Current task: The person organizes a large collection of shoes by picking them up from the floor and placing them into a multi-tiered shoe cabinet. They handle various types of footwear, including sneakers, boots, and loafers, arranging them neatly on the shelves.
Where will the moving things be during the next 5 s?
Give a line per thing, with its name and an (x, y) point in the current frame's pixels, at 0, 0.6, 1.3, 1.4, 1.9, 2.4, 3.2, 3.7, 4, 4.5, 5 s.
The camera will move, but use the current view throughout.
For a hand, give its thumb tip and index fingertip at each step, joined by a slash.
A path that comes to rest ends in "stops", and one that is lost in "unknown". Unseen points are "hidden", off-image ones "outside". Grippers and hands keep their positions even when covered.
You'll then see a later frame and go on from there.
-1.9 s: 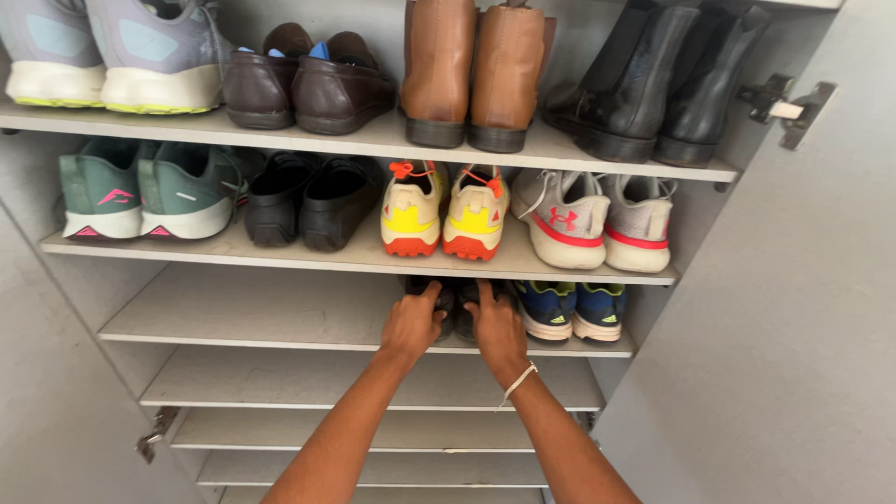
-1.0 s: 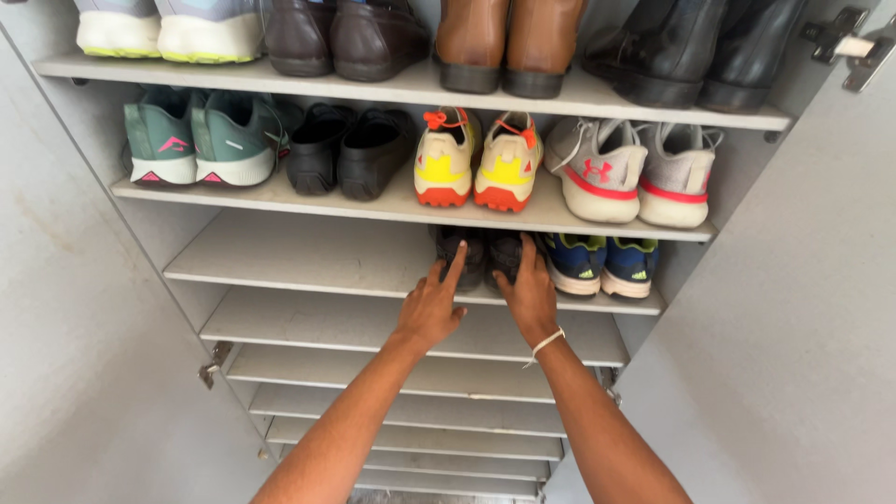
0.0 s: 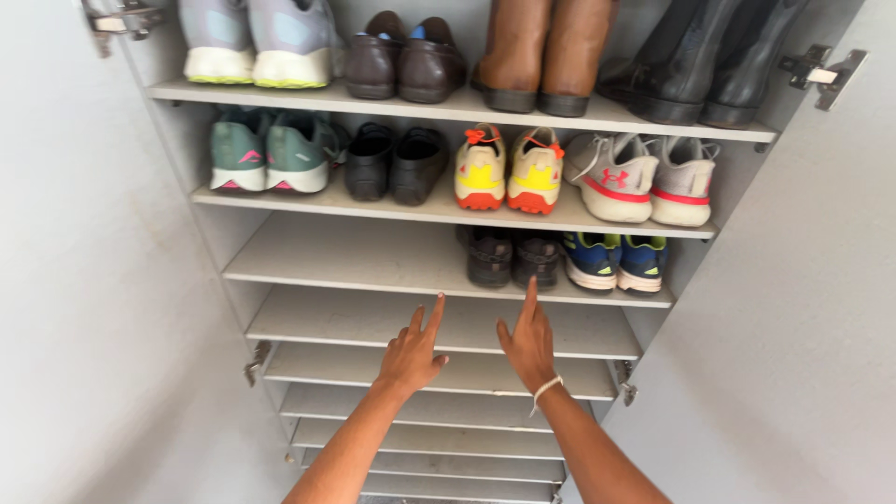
left hand: (444, 361)/(439, 295) outside/(312, 442) outside outside outside outside outside outside outside outside outside
right hand: (500, 322)/(539, 276) (426, 461)/(437, 397) outside outside outside outside outside outside outside outside outside

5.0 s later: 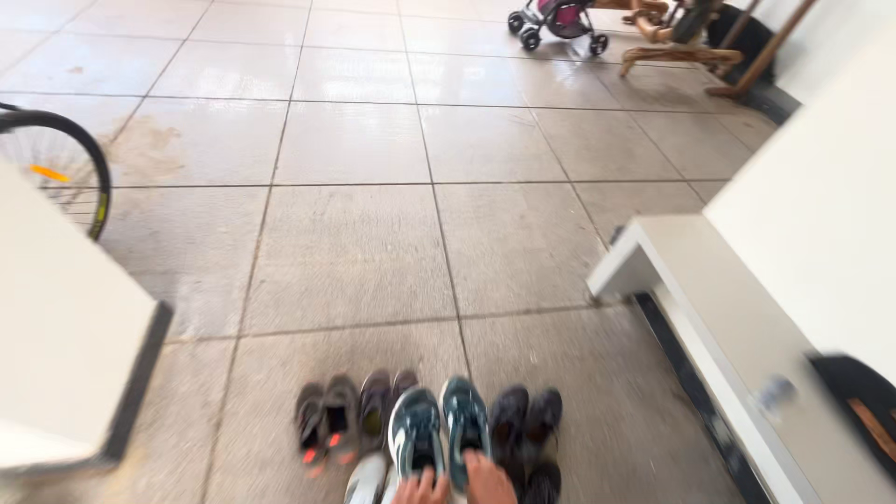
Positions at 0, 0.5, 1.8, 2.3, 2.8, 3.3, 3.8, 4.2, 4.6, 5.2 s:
teal and white sneaker (left): (416, 437) outside outside outside outside outside outside outside outside outside
teal and white sneaker (right): (466, 427) outside outside outside outside outside outside outside outside hidden
left hand: (444, 471)/(443, 461) outside outside outside outside outside outside outside outside outside
right hand: (469, 481)/(466, 455) outside outside outside outside outside unknown

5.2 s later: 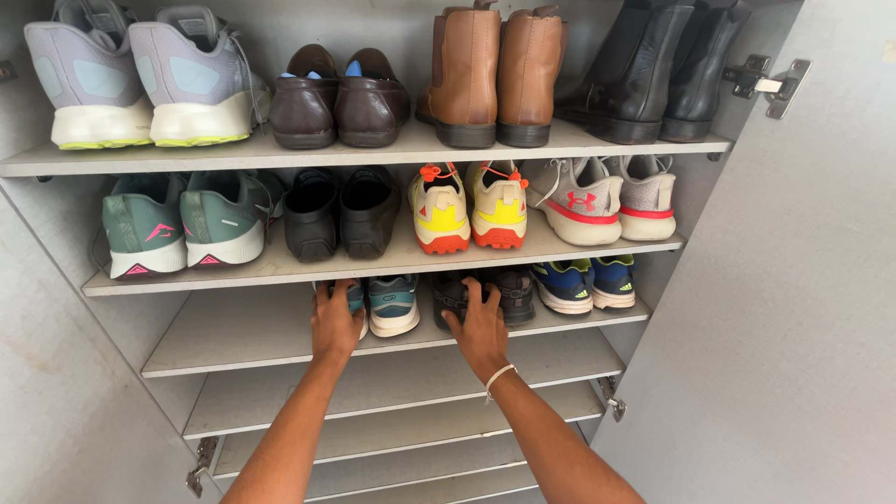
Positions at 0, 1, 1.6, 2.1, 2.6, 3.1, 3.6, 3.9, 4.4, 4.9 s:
dark grey Skechers shoe (left): (452, 297) (428, 306) stops
left hand: (362, 312)/(353, 283) (373, 366)/(334, 308) outside outside unknown
right hand: (445, 315)/(467, 278) (435, 334)/(479, 290) outside outside outside outside outside outside outside outside

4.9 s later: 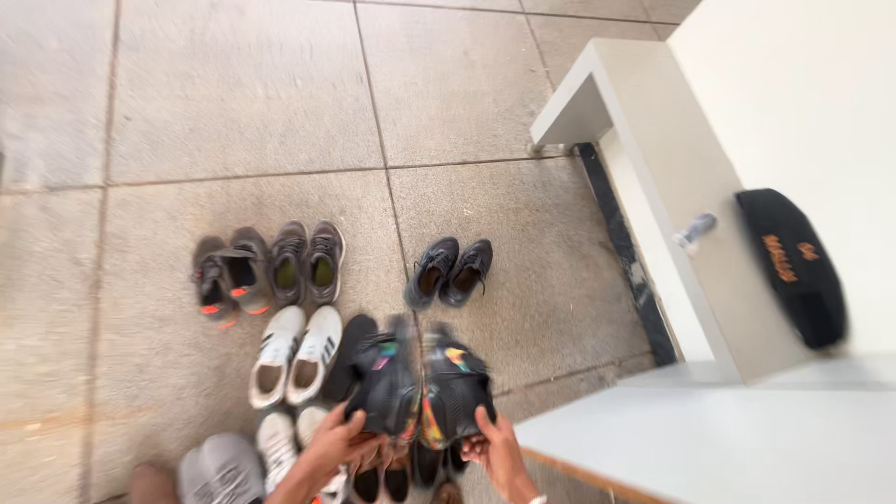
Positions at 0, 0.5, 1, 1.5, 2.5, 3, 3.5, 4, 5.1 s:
black sneaker with multicolored sole (left): (388, 385) (392, 462) outside outside outside outside outside outside outside
black sneaker with multicolored sole (right): (455, 385) outside outside outside outside outside outside outside outside
left hand: (350, 410)/(353, 405) (362, 472)/(372, 471) outside/(525, 466) outside outside outside outside outside (425, 448)/(434, 361)
right hand: (487, 403)/(475, 425) outside outside outside outside outside outside outside outside/(641, 453)

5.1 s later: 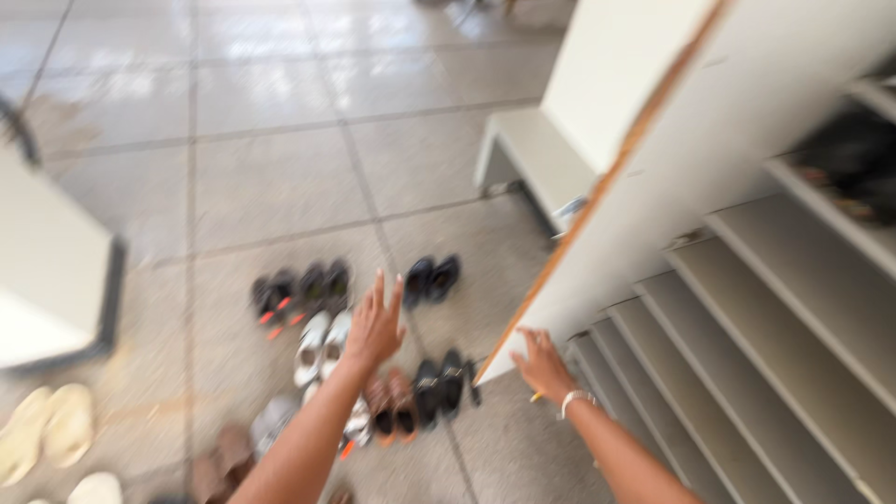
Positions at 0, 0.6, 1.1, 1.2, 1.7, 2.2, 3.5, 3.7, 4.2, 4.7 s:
all-black lace-up sneaker (left): (417, 281) (417, 281) (417, 281) (417, 281) (417, 281) (423, 298) (348, 240) (357, 252) (453, 271) (613, 241)
all-black lace-up sneaker (right): (444, 277) (444, 277) (444, 277) (444, 277) (444, 277) (440, 293) (398, 238) (402, 243) (501, 282) (682, 270)
left hand: (401, 328)/(396, 277) (312, 363)/(297, 313) (374, 354)/(366, 313) (378, 358)/(377, 320) (408, 361)/(410, 340) (426, 329)/(427, 321) (348, 290)/(340, 276) (362, 308)/(358, 296) (439, 357)/(455, 338) (553, 332)/(572, 320)
right hand: (512, 353)/(518, 327) (431, 372)/(434, 344) (462, 351)/(465, 332) (464, 354)/(468, 339) (443, 337)/(448, 326) (448, 329)/(454, 316) (431, 279)/(434, 269) (430, 294)/(430, 283) (505, 346)/(502, 332) (636, 353)/(634, 332)

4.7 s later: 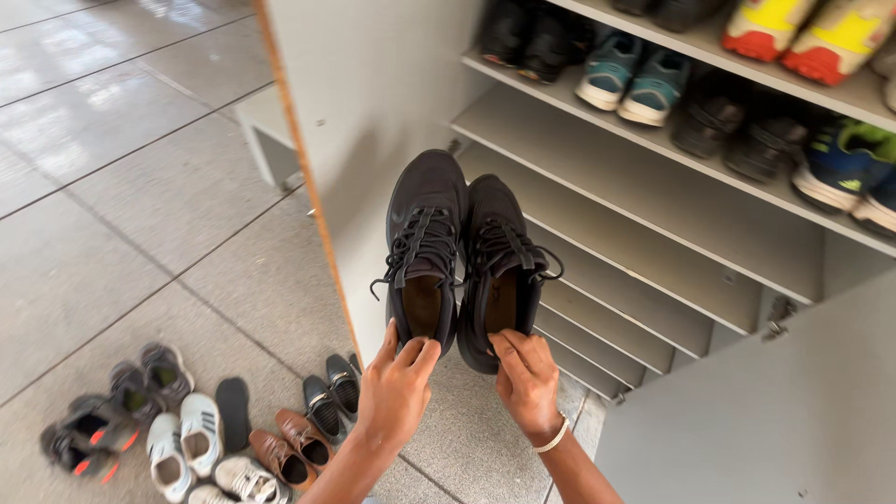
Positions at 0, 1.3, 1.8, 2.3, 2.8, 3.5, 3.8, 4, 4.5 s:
all-black lace-up sneaker (left): (424, 252) (508, 151) (509, 129) (503, 111) (494, 114) (492, 112) (485, 107) stops
all-black lace-up sneaker (right): (498, 270) (541, 160) (540, 161) (538, 134) (520, 126) stops
left hand: (416, 370)/(428, 350) (480, 205)/(493, 193) (495, 180)/(485, 151) (497, 148)/(497, 129) (493, 128)/(491, 112) (493, 131)/(486, 105) (494, 169)/(483, 161) (473, 202)/(489, 222) (463, 288)/(466, 270)
right hand: (506, 353)/(494, 334) (521, 219)/(520, 205) (513, 221)/(551, 209) (528, 167)/(559, 163) (515, 149)/(540, 140) (516, 156)/(552, 147) (503, 188)/(521, 184) (481, 213)/(490, 212) (481, 276)/(447, 277)

